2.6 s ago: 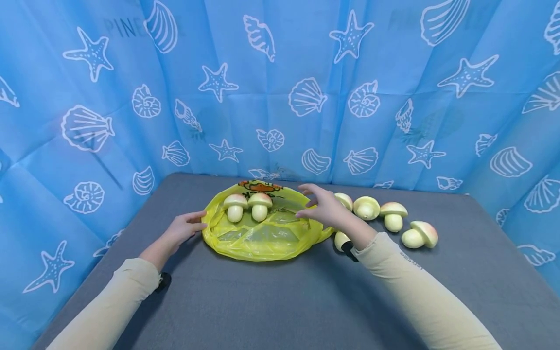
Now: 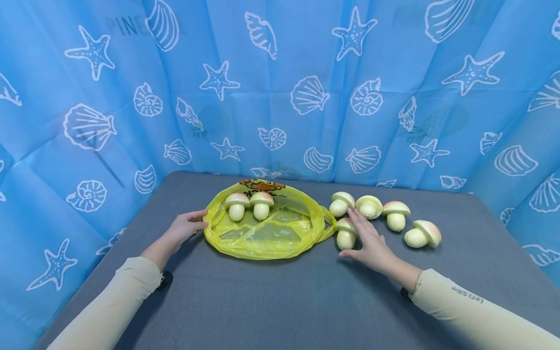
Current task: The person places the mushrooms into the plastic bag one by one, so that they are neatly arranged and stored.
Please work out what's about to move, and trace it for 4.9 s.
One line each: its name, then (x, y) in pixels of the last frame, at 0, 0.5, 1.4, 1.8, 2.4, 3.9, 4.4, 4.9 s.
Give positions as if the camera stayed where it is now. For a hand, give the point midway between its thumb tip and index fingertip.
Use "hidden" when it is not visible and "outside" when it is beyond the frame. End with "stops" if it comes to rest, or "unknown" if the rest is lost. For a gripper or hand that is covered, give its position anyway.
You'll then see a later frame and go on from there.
cream mushroom with pinkish cap: (347, 233) (347, 233) (347, 233) (351, 232) (356, 230) (343, 215) (333, 212) (322, 211)
right hand: (348, 231) (347, 232) (346, 232) (350, 231) (355, 228) (345, 214) (336, 210) (326, 209)

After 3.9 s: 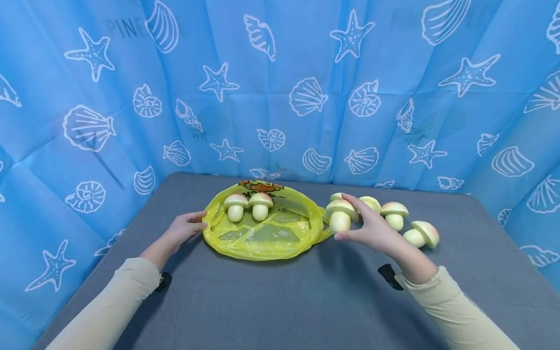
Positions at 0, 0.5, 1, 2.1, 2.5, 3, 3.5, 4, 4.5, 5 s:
cream mushroom with pinkish cap: (341, 216) (332, 212) (321, 212) (291, 212) (286, 211) stops
right hand: (343, 214) (335, 210) (324, 210) (294, 210) (289, 209) (289, 207) (289, 206) (290, 208) (291, 207) (295, 206)

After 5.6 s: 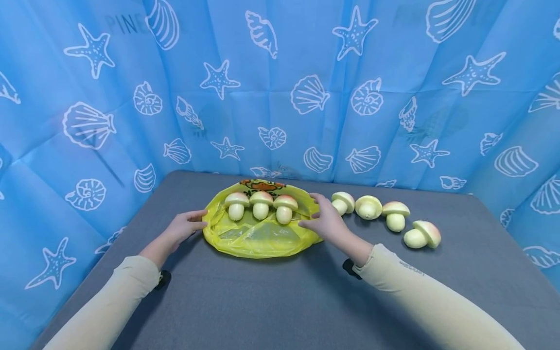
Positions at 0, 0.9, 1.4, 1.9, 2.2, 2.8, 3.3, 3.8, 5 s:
right hand: (310, 208) (338, 208) (356, 210) (379, 211) (393, 212) (406, 218) (415, 221) (419, 227) (426, 229)

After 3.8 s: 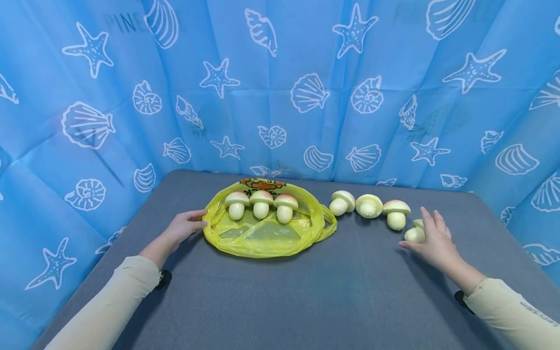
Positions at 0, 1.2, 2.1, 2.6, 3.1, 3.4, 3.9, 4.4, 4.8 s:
cream mushroom with pinkish cap: (422, 232) (422, 230) (422, 220) (409, 215) (397, 211) (386, 211) (367, 212) (348, 217) (336, 215)
right hand: (419, 225) (427, 228) (426, 219) (416, 212) (403, 210) (393, 209) (373, 211) (355, 216) (343, 213)

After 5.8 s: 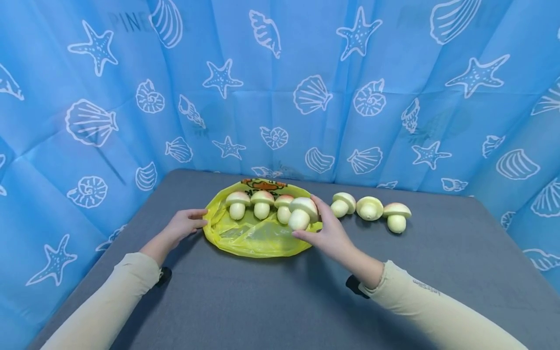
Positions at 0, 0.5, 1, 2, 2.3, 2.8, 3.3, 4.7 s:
cream mushroom with pinkish cap: (302, 214) (292, 215) (282, 216) (253, 218) (242, 218) (229, 222) (221, 222) (224, 224)
right hand: (308, 212) (298, 213) (287, 212) (256, 216) (248, 217) (234, 220) (226, 220) (251, 213)

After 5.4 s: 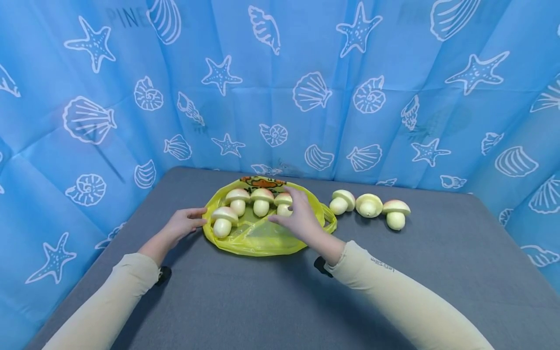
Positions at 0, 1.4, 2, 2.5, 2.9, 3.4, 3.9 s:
right hand: (282, 201) (342, 200) (365, 205) (370, 205) (378, 208) (387, 209) (393, 213)

